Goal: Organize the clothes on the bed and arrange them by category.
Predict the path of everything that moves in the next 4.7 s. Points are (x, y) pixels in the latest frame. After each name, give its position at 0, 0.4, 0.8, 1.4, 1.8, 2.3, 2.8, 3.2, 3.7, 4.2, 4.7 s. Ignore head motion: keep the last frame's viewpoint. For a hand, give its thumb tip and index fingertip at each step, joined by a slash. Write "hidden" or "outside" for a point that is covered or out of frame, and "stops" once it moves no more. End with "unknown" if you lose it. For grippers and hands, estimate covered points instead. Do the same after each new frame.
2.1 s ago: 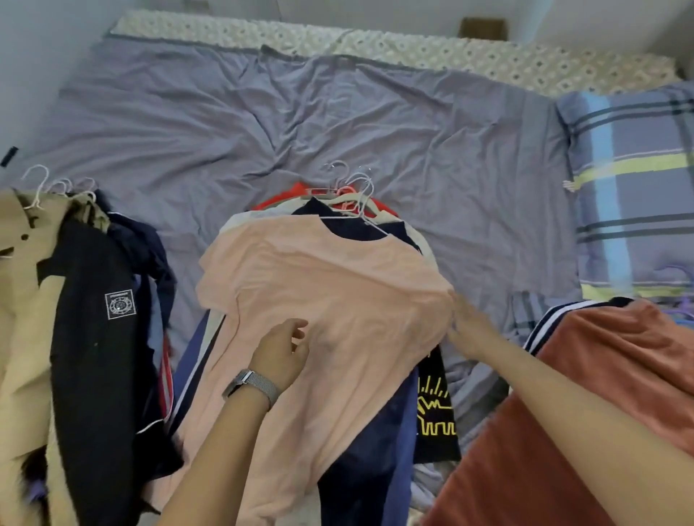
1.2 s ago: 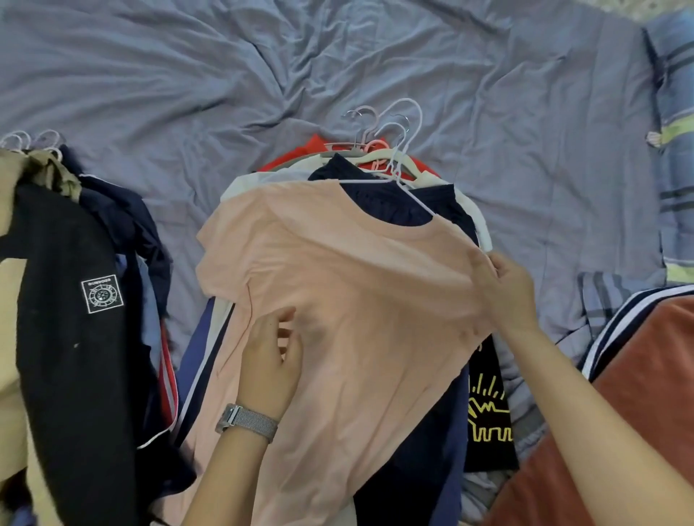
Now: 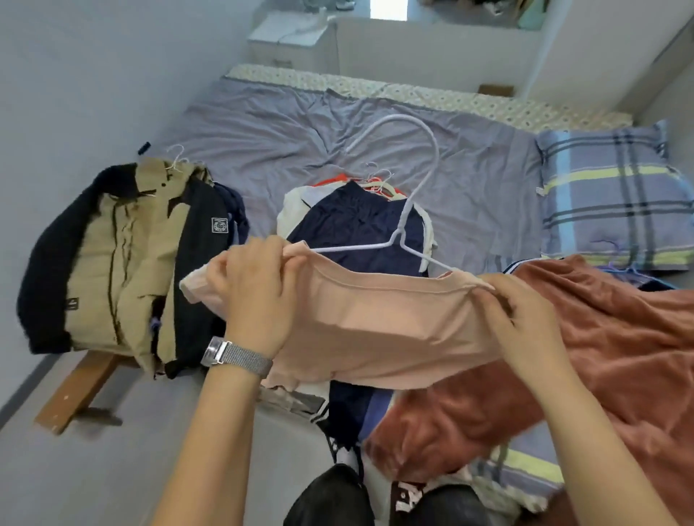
pink T-shirt on hanger: (363, 331) (251, 385) (20, 443) (49, 318) (64, 252) (149, 258) (155, 248) stops
navy track pants on hanger: (352, 233) (352, 233) (352, 233) (352, 233) (352, 233) (352, 233) (352, 233) (352, 233) (352, 233) (346, 246) (338, 218)
left hand: (293, 252)/(288, 265) outside/(24, 376) outside outside outside (31, 129)/(32, 131) (147, 193)/(155, 178) (279, 217)/(282, 202) (314, 210)/(312, 198) (313, 215)/(311, 203) (320, 185)/(315, 162)
right hand: (474, 290)/(461, 290) (254, 314)/(251, 313) outside outside outside (119, 141)/(128, 130) (222, 219)/(242, 204) (358, 254)/(375, 237) (395, 222)/(410, 202) (385, 206)/(406, 199) (376, 196)/(386, 219)

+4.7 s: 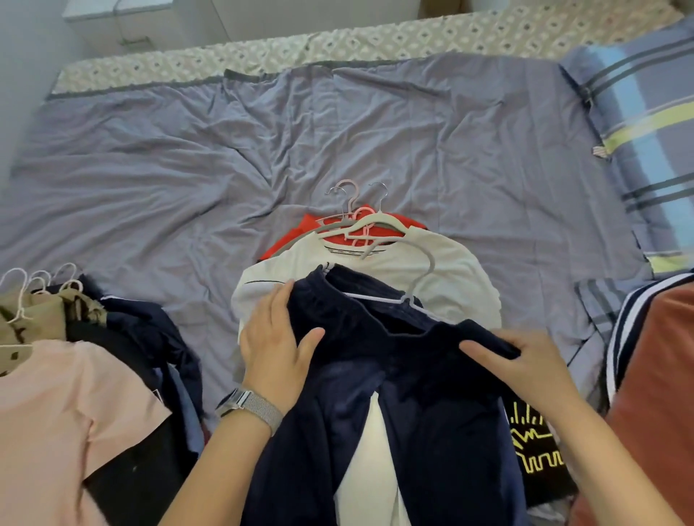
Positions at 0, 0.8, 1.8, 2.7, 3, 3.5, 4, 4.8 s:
navy track pants on hanger: (380, 380) outside hidden hidden outside outside outside outside
white lettered T-shirt on hanger: (380, 277) (380, 277) (380, 277) (380, 277) (380, 277) (380, 277) (380, 277) (364, 354)

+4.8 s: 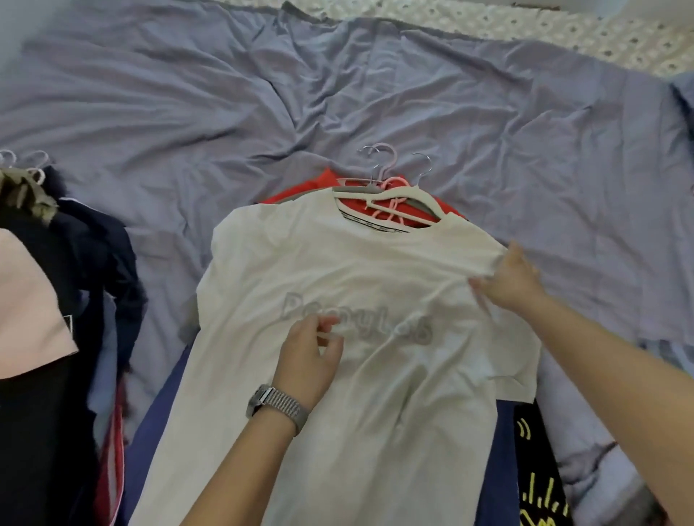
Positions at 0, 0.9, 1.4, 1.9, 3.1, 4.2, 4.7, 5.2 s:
white lettered T-shirt on hanger: (347, 358) (395, 414) outside hidden hidden hidden hidden hidden
left hand: (336, 330)/(336, 316) (310, 363)/(314, 308) unknown
right hand: (466, 277)/(509, 244) outside unknown

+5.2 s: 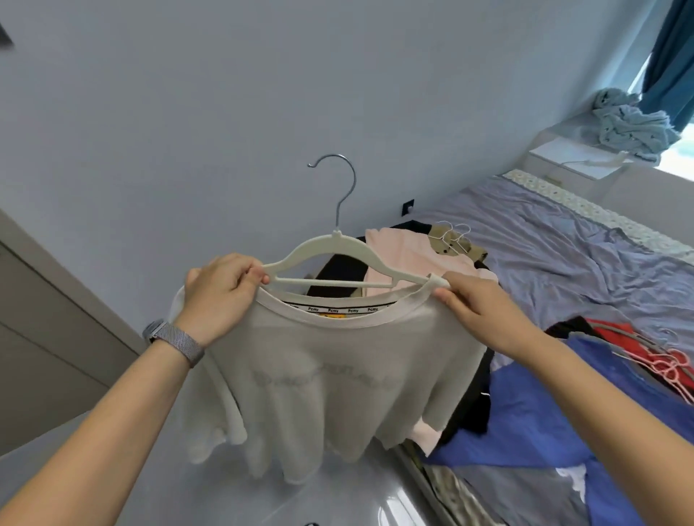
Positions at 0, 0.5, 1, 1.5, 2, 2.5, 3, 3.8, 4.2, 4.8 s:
white lettered T-shirt on hanger: (331, 380) (351, 306) (393, 313) (403, 305) stops
blue pants on pink hanger: (575, 418) (575, 418) (575, 418) (575, 418) (575, 418) (575, 418) (575, 418) (599, 439) (616, 442) outside
left hand: (257, 266)/(268, 283) (298, 163)/(301, 182) (381, 203)/(377, 215) (399, 203)/(402, 201) (433, 253)/(441, 245) (571, 350)/(572, 333) (618, 390)/(609, 370) (628, 364)/(627, 349) (616, 360)/(612, 357) outside
right hand: (434, 287)/(454, 307) (435, 195)/(445, 214) (471, 237)/(474, 247) (476, 232)/(478, 229) (494, 296)/(493, 291) (646, 434)/(651, 427) outside (679, 419)/(683, 427) outside outside

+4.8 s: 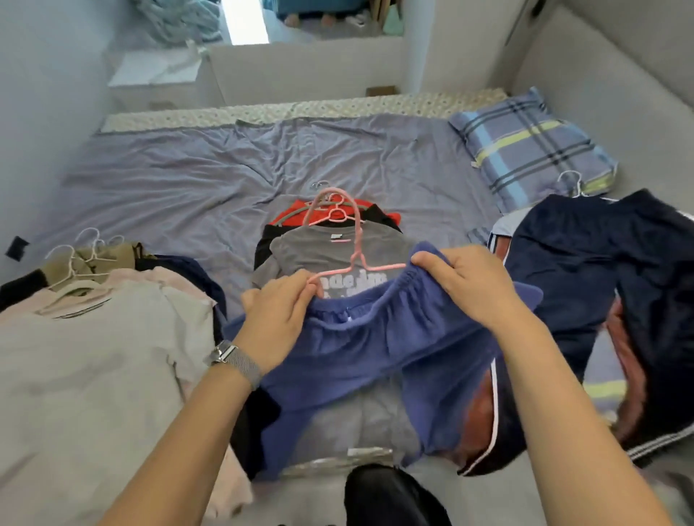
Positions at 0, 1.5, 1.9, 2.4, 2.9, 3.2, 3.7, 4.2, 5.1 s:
blue pants on pink hanger: (374, 347) outside (639, 307) (582, 312) (558, 323) (563, 311) stops
left hand: (312, 281)/(322, 292) outside outside (620, 203)/(613, 190) (582, 222)/(571, 215) (551, 242)/(539, 229) (410, 283)/(396, 263) (368, 284)/(357, 263) (292, 298)/(286, 280)
right hand: (415, 249)/(456, 282) outside outside outside (655, 218)/(658, 187) (606, 218)/(591, 195) (547, 233)/(535, 207) (477, 242)/(470, 223) (365, 291)/(364, 280)

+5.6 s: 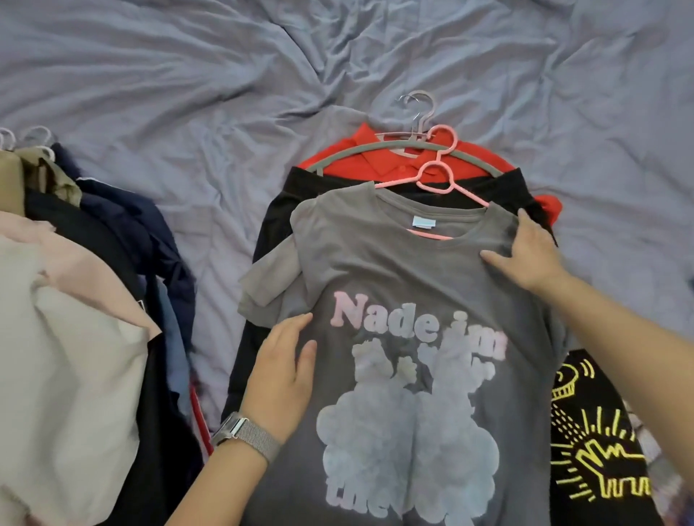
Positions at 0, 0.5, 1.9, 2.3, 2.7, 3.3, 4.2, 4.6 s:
gray printed T-shirt on hanger: (407, 374) (410, 434) hidden hidden hidden outside outside hidden
left hand: (311, 340)/(313, 312) (342, 305)/(343, 279) unknown
right hand: (481, 253)/(522, 215) (514, 357)/(551, 383) unknown

